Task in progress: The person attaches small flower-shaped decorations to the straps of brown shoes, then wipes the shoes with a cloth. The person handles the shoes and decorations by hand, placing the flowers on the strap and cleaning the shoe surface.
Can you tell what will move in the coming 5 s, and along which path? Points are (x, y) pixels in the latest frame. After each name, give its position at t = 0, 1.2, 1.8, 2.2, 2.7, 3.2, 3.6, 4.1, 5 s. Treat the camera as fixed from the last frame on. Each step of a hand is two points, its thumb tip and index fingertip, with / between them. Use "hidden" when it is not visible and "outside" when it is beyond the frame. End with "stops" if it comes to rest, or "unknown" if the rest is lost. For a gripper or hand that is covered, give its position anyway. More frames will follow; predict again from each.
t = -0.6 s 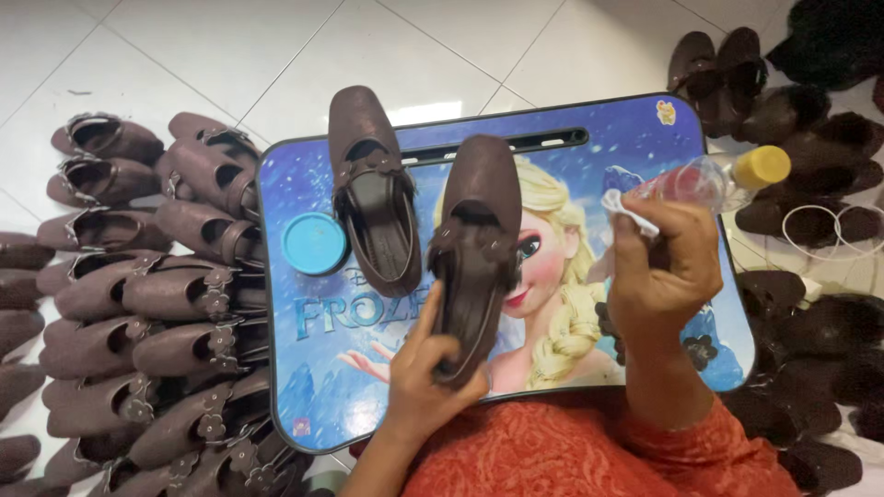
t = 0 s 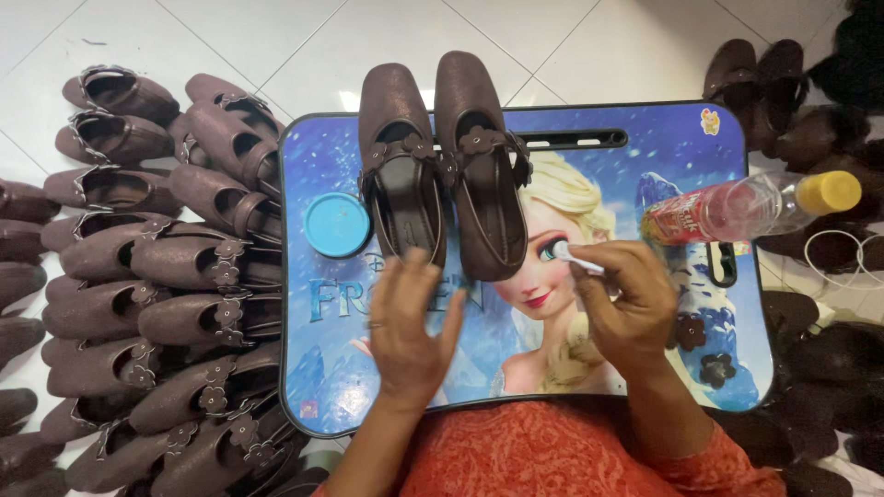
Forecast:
brown shoe with flower strap: (481, 166) (481, 166) (481, 166) (481, 166) (481, 166) (481, 166) (481, 166) (603, 186) (529, 213)
small white cloth: (575, 258) (515, 307) (577, 263) (563, 280) (567, 276) (575, 308) (593, 324) (667, 310) (590, 241)
left hand: (461, 288)/(428, 263) (522, 343)/(507, 330) (510, 336)/(502, 319) (527, 307)/(523, 259) (548, 296)/(539, 256) (559, 309)/(562, 294) (559, 309)/(549, 276) (632, 238)/(606, 204) (491, 259)/(516, 205)
right hand: (578, 271)/(577, 252) (534, 306)/(526, 286) (582, 256)/(582, 241) (569, 272)/(570, 256) (569, 278)/(570, 263) (580, 335)/(584, 320) (625, 315)/(616, 310) (669, 313)/(672, 297) (591, 256)/(597, 246)

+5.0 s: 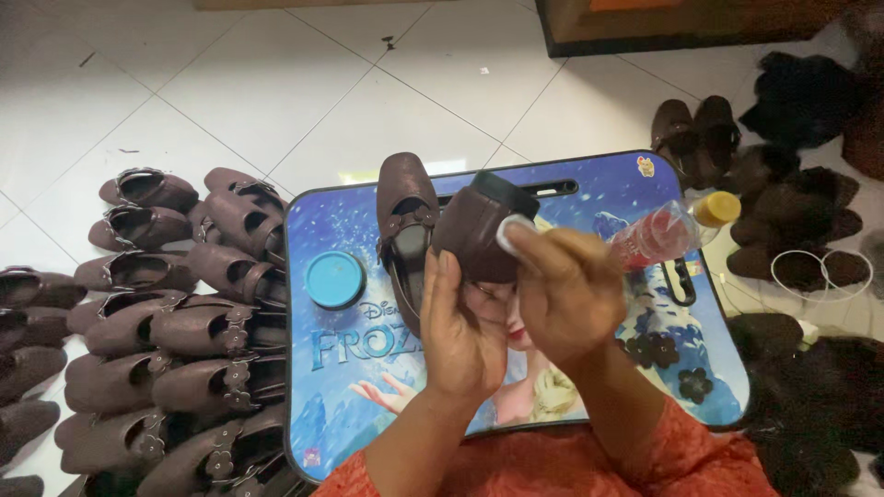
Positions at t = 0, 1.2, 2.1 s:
brown shoe with flower strap: (483, 232) (428, 247) (503, 235)
small white cloth: (512, 233) hidden (530, 297)
left hand: (444, 260)/(461, 218) (348, 251)/(382, 215) (513, 336)/(508, 299)
right hand: (520, 248)/(512, 233) (544, 264)/(534, 248) (540, 310)/(527, 297)

